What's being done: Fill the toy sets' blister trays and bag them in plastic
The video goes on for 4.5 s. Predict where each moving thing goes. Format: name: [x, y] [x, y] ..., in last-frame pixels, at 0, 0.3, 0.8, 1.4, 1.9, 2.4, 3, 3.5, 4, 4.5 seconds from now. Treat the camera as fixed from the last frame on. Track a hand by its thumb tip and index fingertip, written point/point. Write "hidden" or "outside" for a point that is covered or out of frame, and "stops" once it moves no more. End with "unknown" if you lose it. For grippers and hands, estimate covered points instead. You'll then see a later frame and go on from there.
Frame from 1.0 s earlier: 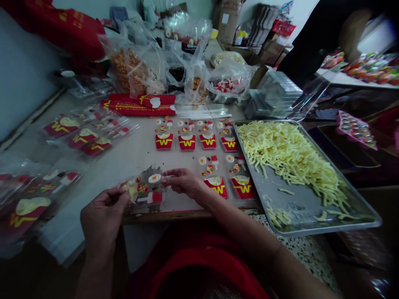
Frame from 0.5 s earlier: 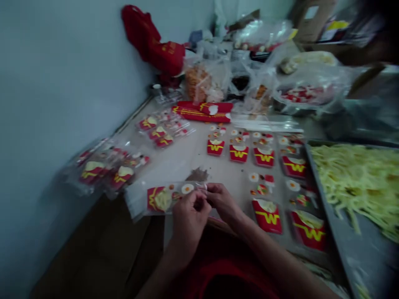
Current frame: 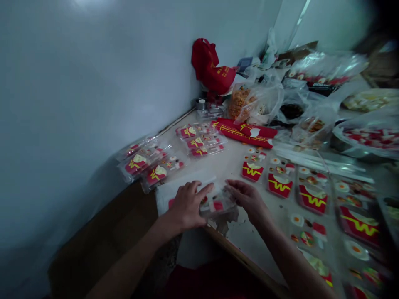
bagged red fries toy set: [201, 202] [202, 126] [200, 128] [197, 130] stops
blister tray with red fries card: [254, 164] [254, 164] [254, 164] [245, 176] [243, 194] [247, 167] [242, 177] [241, 198] [237, 203] [245, 209]
clear plastic sleeve bag: hidden [189, 192] [189, 192] [189, 192] [189, 202] [191, 212] [196, 217] [191, 214] [186, 200] [189, 197]
left hand: [207, 214]/[213, 181] [206, 138]/[204, 121] [201, 135]/[198, 128] [210, 178]/[207, 169] [208, 179]/[204, 180] [213, 179]/[205, 179] [223, 182]/[216, 175] [221, 195]/[223, 189] [228, 194]/[230, 186] [229, 203]/[229, 194]
right hand: [229, 185]/[229, 184] [251, 207]/[249, 206] [268, 208]/[265, 207] [250, 200]/[242, 198] [256, 198]/[226, 187] [242, 176]/[239, 149] [238, 184]/[236, 159] [242, 212]/[226, 185] [229, 210]/[245, 187] [253, 239]/[268, 219]

